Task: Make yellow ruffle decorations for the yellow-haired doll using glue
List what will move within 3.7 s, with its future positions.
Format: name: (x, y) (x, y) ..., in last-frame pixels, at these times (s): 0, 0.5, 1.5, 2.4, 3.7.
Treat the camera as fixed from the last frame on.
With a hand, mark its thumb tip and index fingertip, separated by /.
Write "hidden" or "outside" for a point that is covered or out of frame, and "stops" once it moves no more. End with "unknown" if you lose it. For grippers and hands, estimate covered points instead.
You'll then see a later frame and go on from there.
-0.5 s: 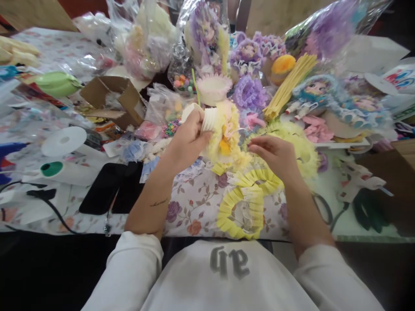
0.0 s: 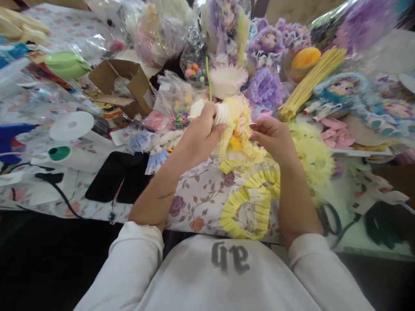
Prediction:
cream woven purse with yellow-haired doll face: (230, 126) (237, 134) (238, 133) (245, 126) (250, 123)
left hand: (221, 126)/(214, 116) (232, 129)/(224, 120) (234, 122)/(230, 116) (247, 139)/(238, 108) (244, 137)/(238, 115)
right hand: (246, 134)/(248, 128) (248, 136)/(254, 133) (252, 134)/(251, 113) (252, 130)/(254, 105) unknown

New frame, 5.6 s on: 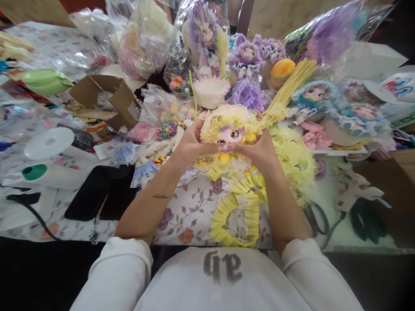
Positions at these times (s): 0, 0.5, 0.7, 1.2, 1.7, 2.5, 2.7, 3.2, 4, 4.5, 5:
cream woven purse with yellow-haired doll face: (228, 132) (229, 129) (222, 116) (217, 112) (220, 114) (224, 125) (227, 129) (225, 127) stops
left hand: (225, 147)/(219, 123) (224, 147)/(214, 118) (222, 148)/(203, 117) (220, 144)/(208, 126) (220, 146)/(219, 130) (229, 153)/(229, 151) (229, 153)/(228, 152) (229, 147)/(228, 145) stops

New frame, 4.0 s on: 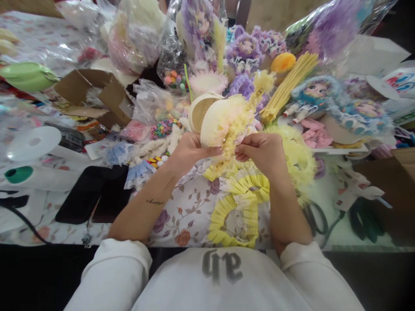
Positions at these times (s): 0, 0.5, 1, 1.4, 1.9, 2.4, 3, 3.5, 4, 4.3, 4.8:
cream woven purse with yellow-haired doll face: (220, 124) (220, 125) (220, 125) (220, 125) (217, 124) (220, 131) (221, 143) (215, 144) (218, 145) (208, 152) (203, 109)
left hand: (225, 154)/(224, 145) (224, 154)/(223, 146) (224, 152)/(223, 147) (224, 155)/(222, 147) (218, 151)/(218, 144) (214, 148)/(212, 149) (213, 157)/(223, 135) (216, 153)/(216, 130) unknown
right hand: (230, 146)/(238, 152) (230, 147)/(237, 152) (229, 147)/(237, 152) (229, 147)/(237, 151) (228, 145)/(235, 150) (234, 143)/(245, 133) (237, 138)/(231, 144) (228, 136)/(215, 147) (230, 141)/(223, 146) (220, 154)/(226, 119) (241, 132)/(244, 126)

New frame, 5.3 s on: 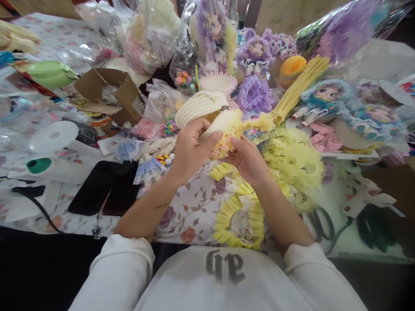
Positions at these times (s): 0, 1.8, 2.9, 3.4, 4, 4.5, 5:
white hot glue gun: (367, 194) (367, 194) (367, 194) (368, 194) (287, 203) (249, 173) (247, 170)
cream woven purse with yellow-haired doll face: (214, 121) (221, 133) (226, 136) stops
left hand: (221, 134)/(210, 140) (224, 136)/(215, 139) (225, 144)/(222, 138) stops
right hand: (230, 137)/(228, 137) (224, 150)/(227, 146) (364, 203)/(354, 195) (342, 200)/(353, 203) (264, 215)/(260, 210) (238, 187)/(240, 192) (237, 184)/(241, 197)

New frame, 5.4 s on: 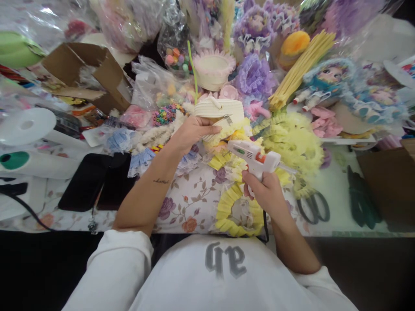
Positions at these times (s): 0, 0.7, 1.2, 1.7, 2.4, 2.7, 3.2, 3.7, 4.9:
white hot glue gun: (255, 158) (256, 160) (257, 158) (256, 159) (256, 160) (254, 165) (408, 182) (368, 177) (368, 176)
cream woven purse with yellow-haired doll face: (224, 122) (223, 123) (224, 122) (224, 123) (224, 123) (222, 122) (224, 123) (220, 117) (222, 97)
left hand: (225, 130)/(224, 126) (224, 130)/(223, 127) (226, 130)/(223, 128) (227, 131)/(224, 129) (226, 131)/(225, 129) (224, 130)/(223, 128) (222, 127)/(221, 125) (218, 120)/(212, 122) (227, 110)/(224, 113)
right hand: (241, 172)/(245, 186) (242, 174)/(241, 177) (243, 173)/(245, 186) unknown

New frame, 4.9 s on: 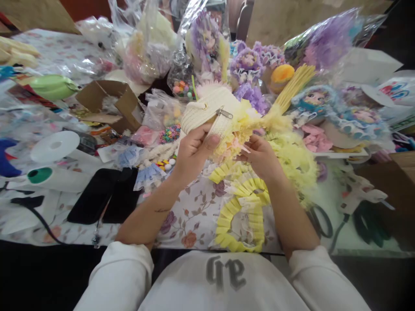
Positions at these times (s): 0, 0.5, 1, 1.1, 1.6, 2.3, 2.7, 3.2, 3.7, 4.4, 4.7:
cream woven purse with yellow-haired doll face: (219, 123) (222, 129) (230, 127) (230, 128) (235, 133) (233, 131) (233, 132) (236, 135) (231, 135) (233, 139) (232, 139)
left hand: (222, 134)/(221, 135) (229, 141)/(224, 152) (225, 151)/(215, 159) (229, 154)/(220, 163) (237, 160)/(227, 169) (236, 165)/(238, 162) (233, 176)/(236, 158) (235, 179)/(237, 157) (232, 170)/(228, 156) (236, 169)/(228, 167) (232, 169)/(224, 166)
right hand: (235, 145)/(243, 145) (239, 144)/(244, 141) (247, 145)/(259, 144) (247, 145)/(259, 145) (249, 149)/(262, 147) (249, 146)/(259, 145) (249, 146)/(258, 146) (249, 142)/(260, 145) (247, 150)/(255, 151) (244, 156)/(258, 156) (242, 156)/(255, 156)

